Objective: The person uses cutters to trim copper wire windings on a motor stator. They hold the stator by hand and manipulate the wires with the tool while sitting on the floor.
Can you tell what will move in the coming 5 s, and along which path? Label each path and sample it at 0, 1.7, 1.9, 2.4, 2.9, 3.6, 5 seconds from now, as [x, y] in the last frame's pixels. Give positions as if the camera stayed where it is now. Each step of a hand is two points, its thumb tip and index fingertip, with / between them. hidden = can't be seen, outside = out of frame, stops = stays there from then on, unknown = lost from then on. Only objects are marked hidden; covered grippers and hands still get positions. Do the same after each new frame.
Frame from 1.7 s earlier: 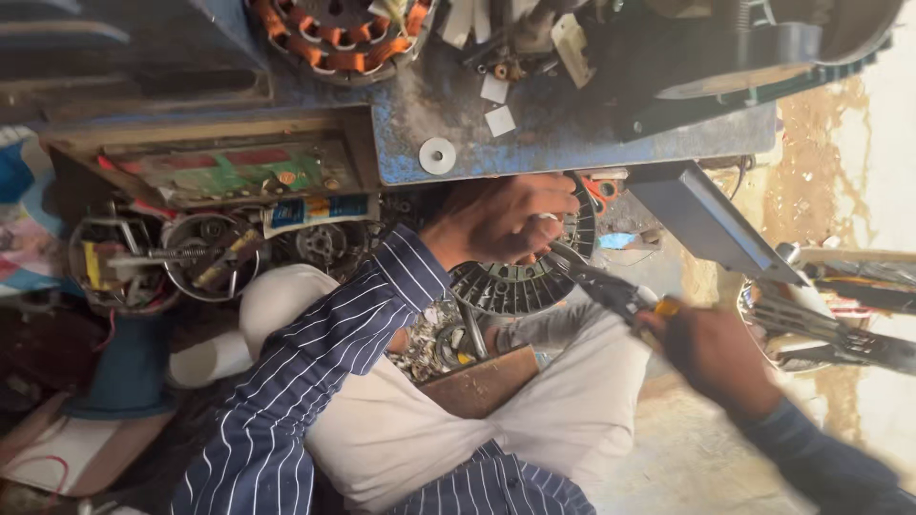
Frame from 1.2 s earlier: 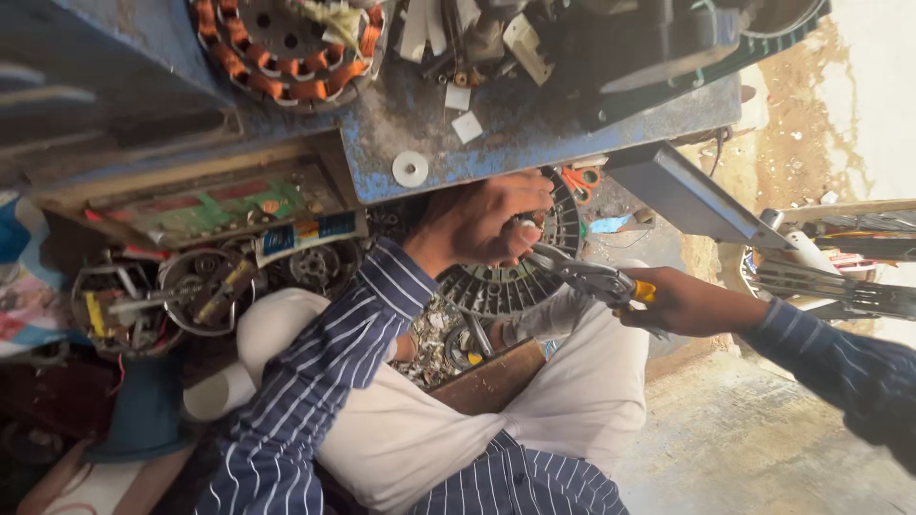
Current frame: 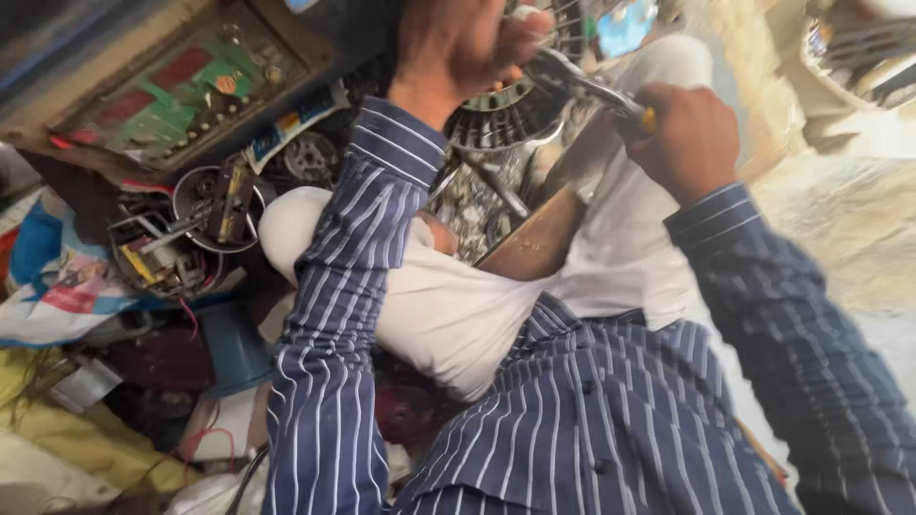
yellow-handled metal cutters: [598, 93] [629, 80] [616, 102] [589, 149] [616, 145] [618, 157] [650, 128]
copper-wound stator in round ribbed housing: [501, 64] hidden hidden [482, 84] [516, 51] [500, 62] [479, 80]
right hand: [611, 125]/[636, 111] [635, 104]/[664, 102] [623, 111]/[632, 97] [614, 165]/[631, 140] [611, 167]/[622, 153] [654, 193]/[654, 166] [695, 175]/[668, 159]

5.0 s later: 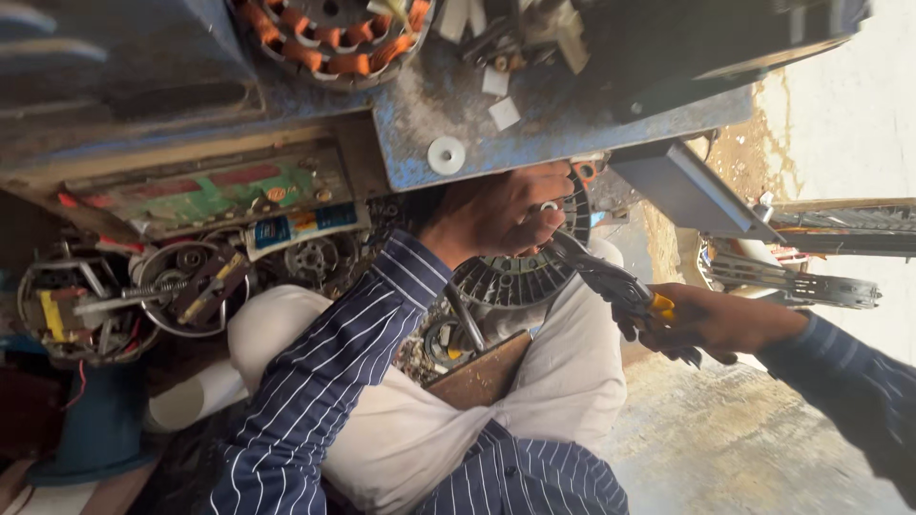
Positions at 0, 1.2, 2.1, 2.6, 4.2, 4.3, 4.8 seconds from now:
yellow-handled metal cutters: [618, 286] [575, 274] [597, 315] [582, 283] [598, 287] stops
copper-wound stator in round ribbed housing: [512, 229] hidden [531, 236] [514, 237] [518, 238] [516, 239] [513, 232]
right hand: [650, 339]/[627, 314] [583, 295]/[599, 292] [600, 351]/[599, 341] [589, 306]/[593, 301] [619, 310]/[628, 302] [618, 314]/[622, 298] [600, 317]/[606, 306]

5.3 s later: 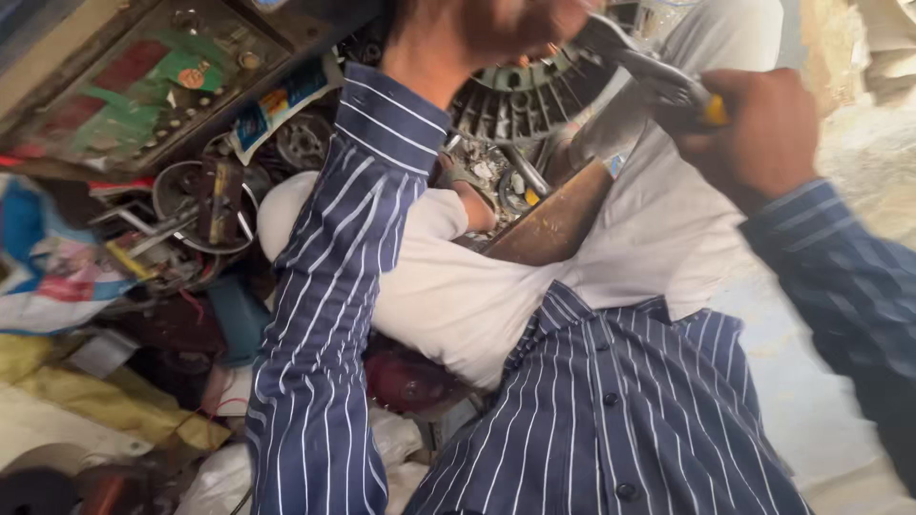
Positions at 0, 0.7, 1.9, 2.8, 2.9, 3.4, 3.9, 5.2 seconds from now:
yellow-handled metal cutters: [666, 86] [603, 50] [618, 66] hidden hidden hidden hidden hidden
copper-wound stator in round ribbed housing: [493, 37] [480, 48] outside [494, 19] [494, 19] [494, 19] [470, 35] [500, 43]
right hand: [657, 126]/[705, 129] [629, 98]/[638, 88] [599, 107]/[607, 67] outside outside [696, 42]/outside [572, 8]/outside outside

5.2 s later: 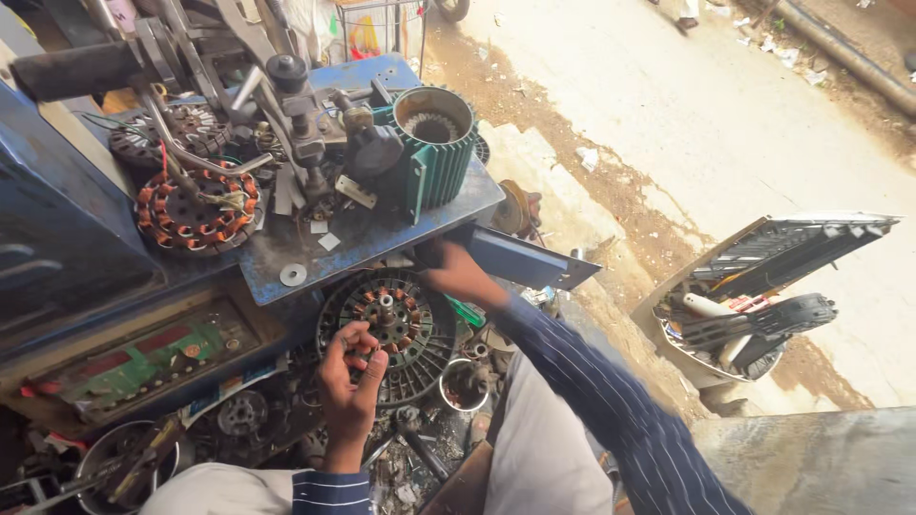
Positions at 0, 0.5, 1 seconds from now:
dark-handled pointed pliers: hidden [546, 373] [467, 352]
left hand: [381, 352]/[369, 328] [397, 317]/[379, 283] [406, 306]/[387, 264]
right hand: [431, 274]/[416, 253] [545, 402]/[539, 385] [485, 384]/[473, 337]

